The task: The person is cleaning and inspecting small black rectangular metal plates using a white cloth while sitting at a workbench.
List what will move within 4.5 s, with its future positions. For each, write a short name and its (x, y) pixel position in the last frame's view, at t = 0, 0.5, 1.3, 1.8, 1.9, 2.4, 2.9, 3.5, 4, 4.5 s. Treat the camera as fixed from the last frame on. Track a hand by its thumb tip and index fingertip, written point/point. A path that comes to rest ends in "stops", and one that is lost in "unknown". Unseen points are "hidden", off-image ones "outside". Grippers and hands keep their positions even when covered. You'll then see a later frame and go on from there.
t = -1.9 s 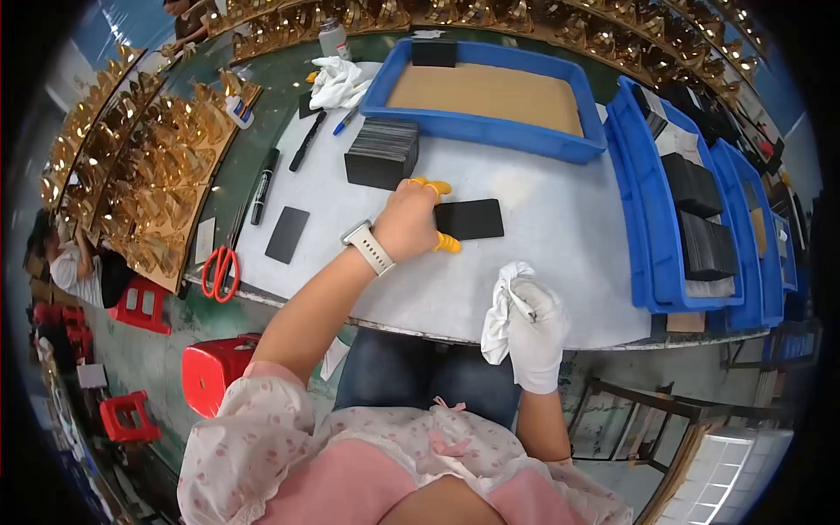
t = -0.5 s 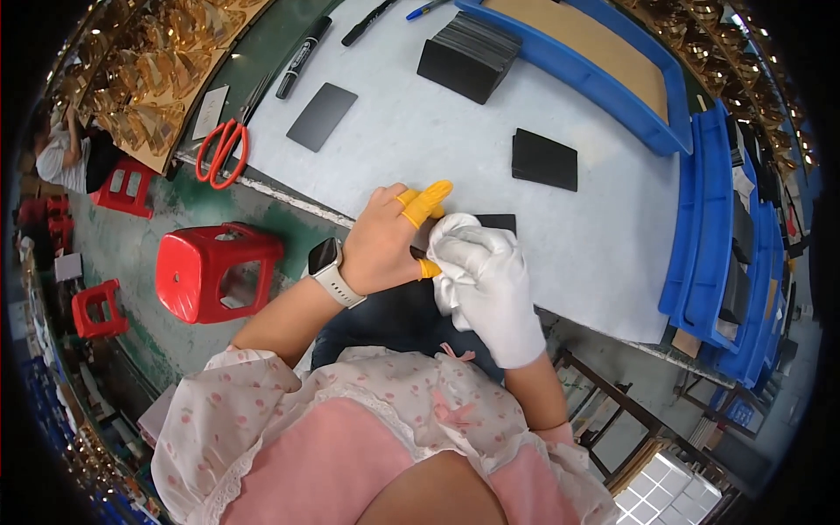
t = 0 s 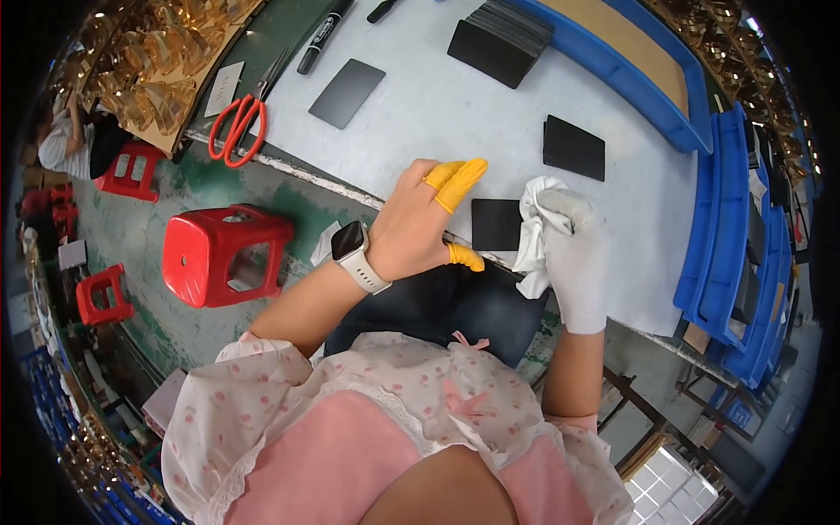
black rectangular metal plate: (505, 224) (505, 224) (522, 238) (524, 237) (524, 237) (525, 237) (491, 203) (526, 177) (564, 176) (561, 196)
crumpled white cloth: (537, 232) (469, 255) (573, 271) stops
white fabric glove: (577, 262) (517, 299) (603, 305) stops
left hand: (463, 247)/(475, 158) (458, 252)/(473, 185) (469, 271)/(459, 170) (471, 270)/(464, 173) (471, 269)/(466, 175) (472, 267)/(466, 178) (485, 252)/(436, 117) (540, 190)/(541, 112) (534, 210)/(544, 123) (523, 217)/(529, 140)
right hand: (507, 227)/(507, 207) (467, 263)/(460, 242) (587, 250)/(595, 236) stops

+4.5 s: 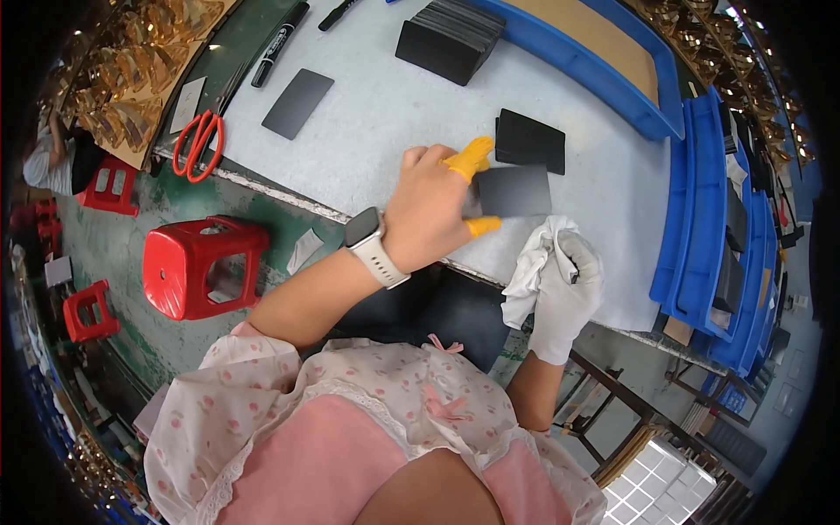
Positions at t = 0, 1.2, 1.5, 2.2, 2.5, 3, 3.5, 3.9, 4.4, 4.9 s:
black rectangular metal plate: (513, 190) (420, 208) (436, 207) (438, 153) (406, 137) (418, 139) (428, 146) (471, 217) (471, 225) (473, 223)
crumpled white cloth: (533, 266) (442, 229) (583, 264) (569, 263) (571, 256) stops
white fabric glove: (567, 301) (488, 251) (606, 294) (591, 301) (593, 294) (596, 297) (593, 285) stops
left hand: (477, 215)/(478, 135) (387, 236)/(350, 158) (381, 248)/(341, 159) (385, 173)/(361, 93) (375, 156)/(337, 101) (383, 181)/(356, 115) (398, 184)/(369, 116) (421, 245)/(426, 155) (423, 255)/(425, 161) (424, 251)/(430, 158)
right hand: (544, 245)/(553, 232) (440, 211)/(432, 191) (588, 240)/(600, 229) (578, 244)/(590, 234) (581, 240)/(592, 228) (585, 241)/(592, 231) (572, 227)/(593, 220) (578, 225)/(590, 220) (583, 235)/(594, 223) (577, 233)/(590, 222)

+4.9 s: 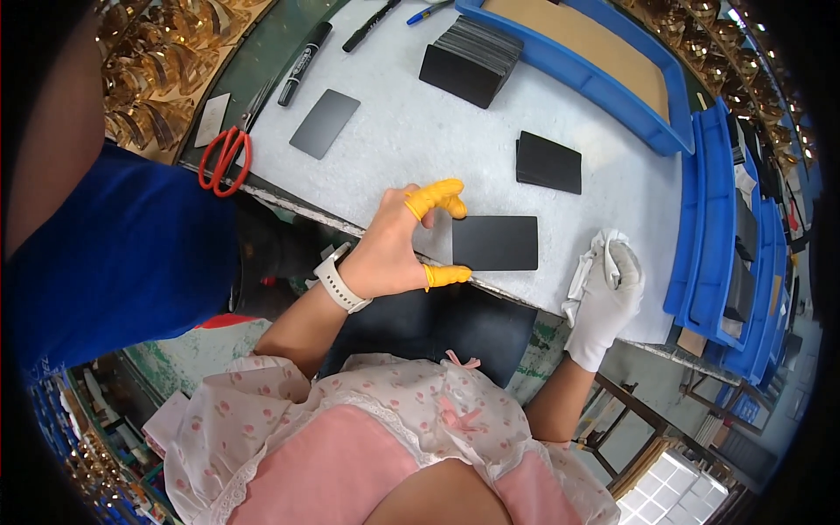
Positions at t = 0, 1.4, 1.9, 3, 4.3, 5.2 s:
black rectangular metal plate: (495, 243) (542, 170) stops
black rectangular metal plate: hidden hidden hidden (555, 164) (519, 229) (517, 219)
crumpled white cloth: (588, 272) (594, 278) (593, 266) (593, 260) (585, 263) (461, 231)
white fabric glove: (606, 306) (603, 317) (594, 306) (607, 301) (613, 297) (505, 280)
left hand: (450, 270)/(457, 182) (490, 110)/(431, 43) (484, 94)/(421, 37) (517, 187)/(521, 133) (473, 261)/(482, 184) (450, 291)/(453, 181)
right hand: (593, 251)/(605, 240) (599, 261)/(608, 254) (587, 248)/(613, 242) (593, 240)/(603, 236) (590, 250)/(602, 230) (453, 242)/(452, 222)

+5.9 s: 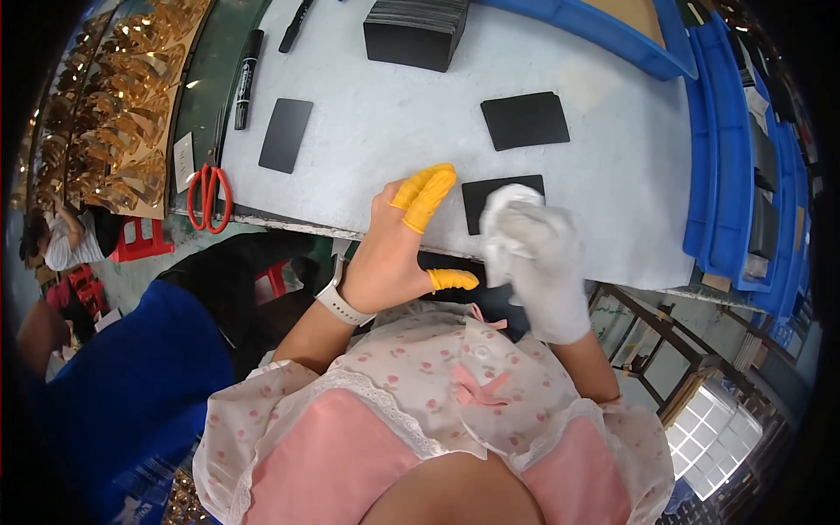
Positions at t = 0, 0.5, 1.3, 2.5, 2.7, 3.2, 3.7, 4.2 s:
black rectangular metal plate: (500, 203) (511, 213) (488, 210) (415, 202) (415, 202) (415, 202) (415, 202) (431, 212)
crumpled white cloth: (503, 227) (574, 224) (581, 225) (413, 199) (476, 204) (401, 204) (493, 210) (603, 212)
white fabric glove: (549, 270) (603, 266) (607, 262) (463, 251) (523, 242) (446, 250) (539, 249) (627, 251)
left hand: (461, 271)/(448, 168) (471, 241)/(460, 167) (459, 248)/(420, 155) (407, 226)/(377, 146) (401, 239)/(377, 151) (401, 281)/(382, 172) (410, 278)/(393, 167) (419, 248)/(387, 160)
right hand: (498, 236)/(493, 214) (582, 212)/(588, 193) (586, 209)/(592, 191) (410, 224)/(391, 205) (453, 221)/(439, 198) (391, 221)/(381, 201) (493, 217)/(483, 187) (608, 194)/(612, 175)

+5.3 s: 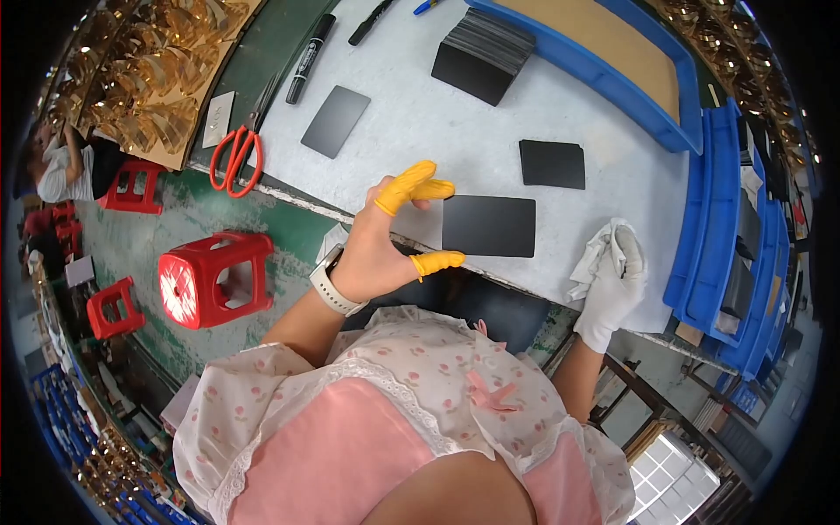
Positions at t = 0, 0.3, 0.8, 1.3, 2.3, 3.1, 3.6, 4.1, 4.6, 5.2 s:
black rectangular metal plate: (488, 226) (488, 224) (491, 223) (495, 235) (495, 242) (478, 229) (492, 222) (495, 224) (475, 205) (475, 205)
crumpled white cloth: (598, 257) (629, 268) stops
white fabric glove: (614, 291) (624, 307) (625, 312) (585, 281) (554, 294) (552, 269) (563, 276) (614, 272) (608, 279) (508, 304)
left hand: (440, 256)/(425, 158) (443, 253)/(424, 160) (447, 258)/(424, 159) (449, 270)/(435, 174) (445, 275)/(432, 175) (434, 263)/(419, 168) (460, 262)/(440, 194) (458, 266)/(428, 193) (452, 248)/(407, 151) (459, 226)/(433, 238)
right hand: (601, 244)/(612, 224) (630, 257)/(655, 243) (623, 255)/(655, 235) (555, 221)/(582, 187) (504, 231)/(510, 195) (504, 204)/(531, 177) (535, 245)/(539, 212) (649, 243)/(605, 192) (663, 257)/(604, 198) (537, 284)/(428, 230)

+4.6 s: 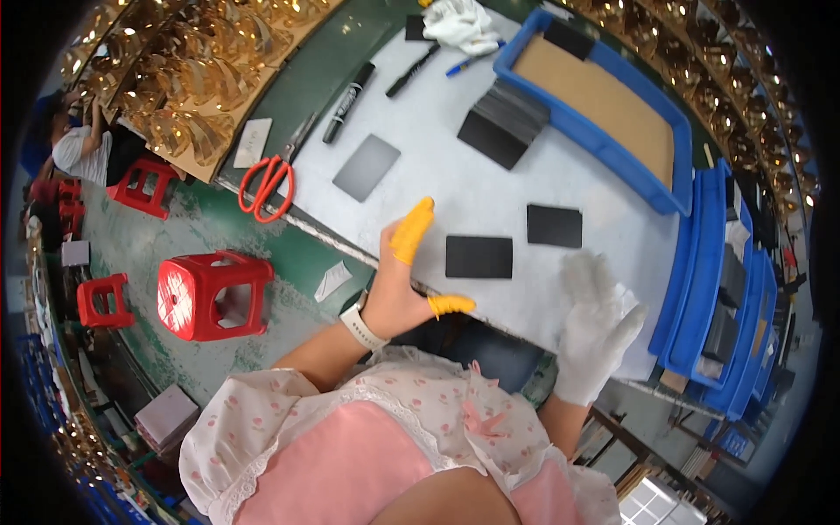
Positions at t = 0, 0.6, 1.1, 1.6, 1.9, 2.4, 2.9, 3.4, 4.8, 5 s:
white fabric glove: (595, 331) (507, 346) (499, 334) (450, 271) (386, 113) (425, 121) stops
white fabric glove: (458, 22) (458, 22) (458, 22) (458, 22) (458, 22) (466, 14) outside (678, 239) (647, 364) (597, 361)
yellow rubber finger cot: hidden hidden hidden hidden hidden hidden outside (649, 376) (415, 115) (414, 109)
left hand: (460, 297)/(432, 209) (469, 278)/(445, 287) (455, 250)/(434, 265) (360, 142)/(385, 169) (336, 22)/(318, 28) outside outside (703, 82)/(729, 116) (410, 126)/(408, 101) (422, 132)/(405, 84)
right hand: (643, 309)/(593, 258) (534, 328)/(442, 279) (535, 328)/(458, 279) (563, 307)/(515, 265) (583, 297)/(586, 269) (569, 306)/(569, 297) (569, 306)/(566, 300) (569, 267)/(603, 214) (603, 376)/(609, 365) (574, 371)/(580, 352)

